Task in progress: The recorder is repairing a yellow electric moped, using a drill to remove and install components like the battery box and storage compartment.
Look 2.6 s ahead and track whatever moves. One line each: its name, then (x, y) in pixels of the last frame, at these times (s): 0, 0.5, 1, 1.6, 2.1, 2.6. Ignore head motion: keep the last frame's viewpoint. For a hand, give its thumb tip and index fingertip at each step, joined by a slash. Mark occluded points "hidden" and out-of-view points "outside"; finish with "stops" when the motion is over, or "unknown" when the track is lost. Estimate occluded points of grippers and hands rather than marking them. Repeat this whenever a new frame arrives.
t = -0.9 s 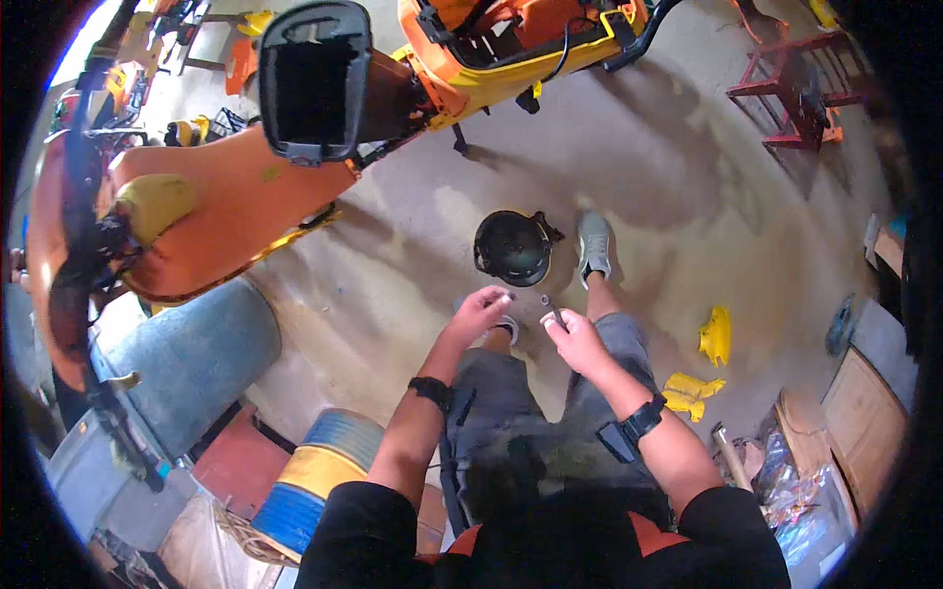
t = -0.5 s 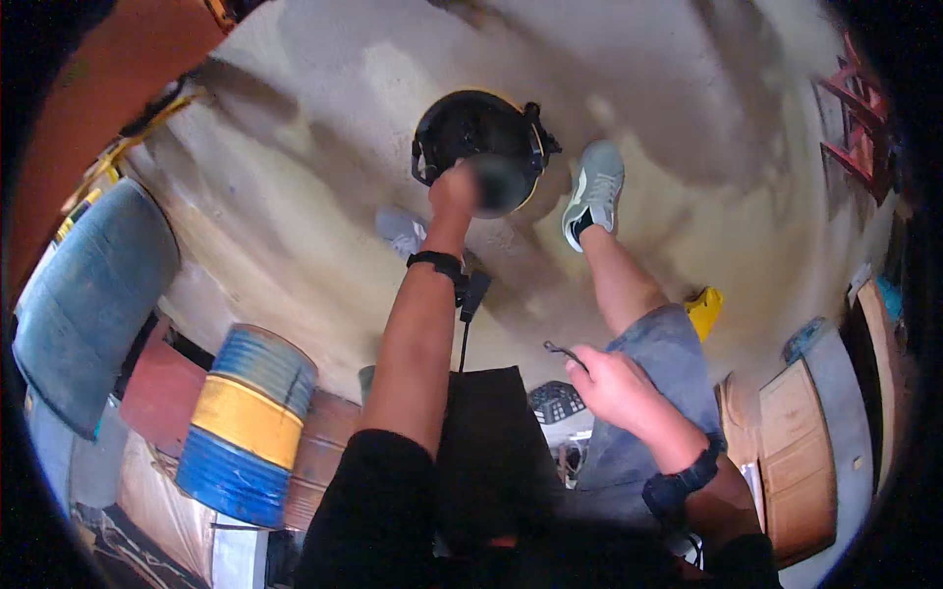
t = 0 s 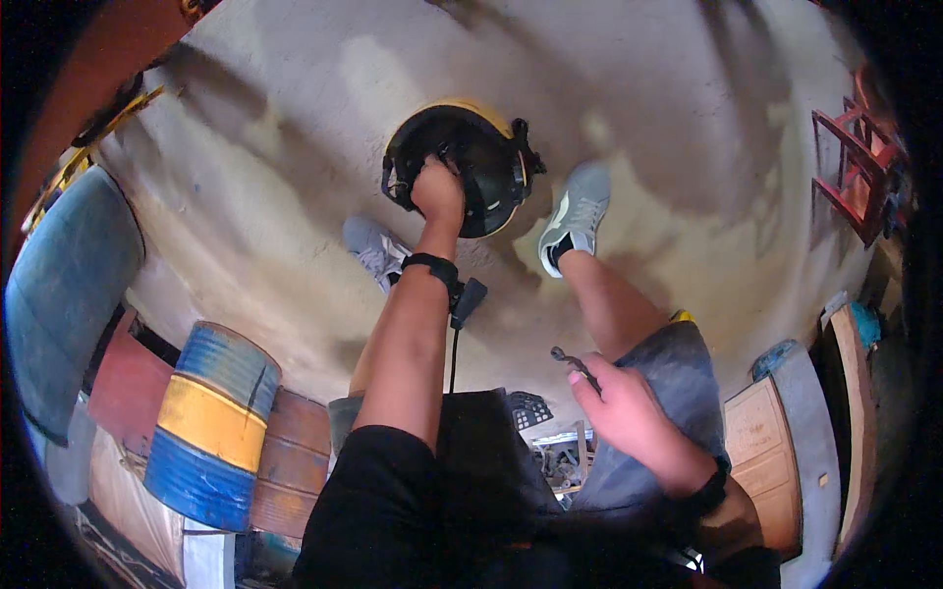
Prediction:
small dark metal wrench: (578, 367) (570, 367) (580, 547) hidden hidden hidden
left hand: (448, 158)/(436, 167) (434, 159)/(436, 169) (485, 467)/(506, 489) unknown
right hand: (579, 376)/(588, 376) (571, 379)/(581, 381) (545, 572)/(579, 545) unknown

